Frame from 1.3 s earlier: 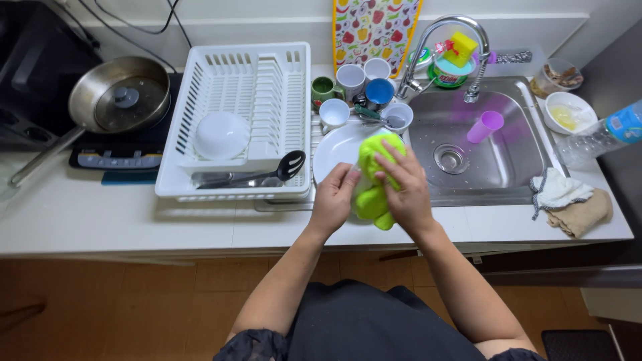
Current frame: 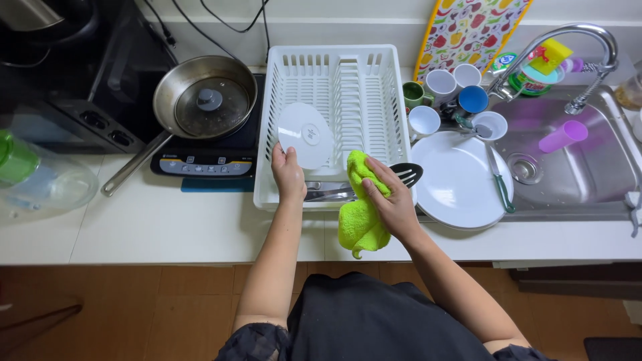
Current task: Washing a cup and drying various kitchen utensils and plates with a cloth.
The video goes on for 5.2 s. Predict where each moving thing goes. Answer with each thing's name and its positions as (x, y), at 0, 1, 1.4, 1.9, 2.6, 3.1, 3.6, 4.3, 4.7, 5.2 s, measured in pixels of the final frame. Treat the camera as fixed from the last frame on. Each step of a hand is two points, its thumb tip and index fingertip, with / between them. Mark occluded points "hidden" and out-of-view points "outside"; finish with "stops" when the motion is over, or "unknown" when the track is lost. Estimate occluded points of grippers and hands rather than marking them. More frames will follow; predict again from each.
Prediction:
lime green cloth: (363, 209) (370, 210) (439, 226) (544, 258) (544, 228) (527, 195) (556, 182) (540, 206) (545, 204) (603, 214)
left hand: (291, 147)/(290, 138) (301, 149)/(285, 139) (379, 157)/(376, 145) (554, 229)/(537, 203) (546, 201)/(541, 196) (528, 173)/(522, 165) (544, 158)/(540, 149) (553, 174)/(543, 168) (570, 171)/(557, 152) (582, 162)/(575, 165)
right hand: (365, 182)/(366, 160) (371, 185)/(373, 165) (448, 199)/(444, 179) (579, 227)/(560, 209) (561, 225)/(562, 199) (549, 188)/(548, 167) (574, 174)/(568, 160) (545, 188)/(537, 166) (551, 191)/(537, 176) (640, 206)/(617, 204)

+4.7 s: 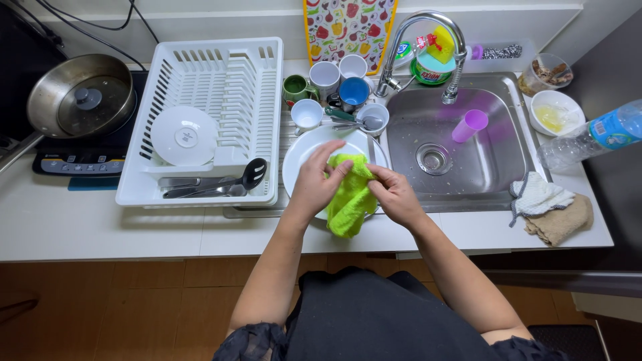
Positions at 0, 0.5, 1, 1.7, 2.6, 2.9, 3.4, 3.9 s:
lime green cloth: (350, 195) (401, 203) (449, 189) (371, 176) (369, 192) (370, 180) (349, 184) (300, 198)
green-handled knife: (371, 153) (371, 153) (372, 165) (342, 152) (354, 181) (340, 170) (321, 180) (319, 149)
left hand: (349, 162)/(345, 143) (376, 152)/(379, 155) (379, 178)/(367, 179) (335, 176)/(335, 172) (349, 194)/(348, 185) (328, 187)/(327, 181) (308, 195)/(307, 186) (309, 182)/(307, 162)
right hand: (370, 182)/(361, 166) (427, 195)/(416, 193) (478, 184)/(465, 176) (376, 169)/(380, 164) (368, 168)/(367, 157) (388, 152)/(386, 141) (357, 156)/(354, 145) (320, 186)/(321, 169)

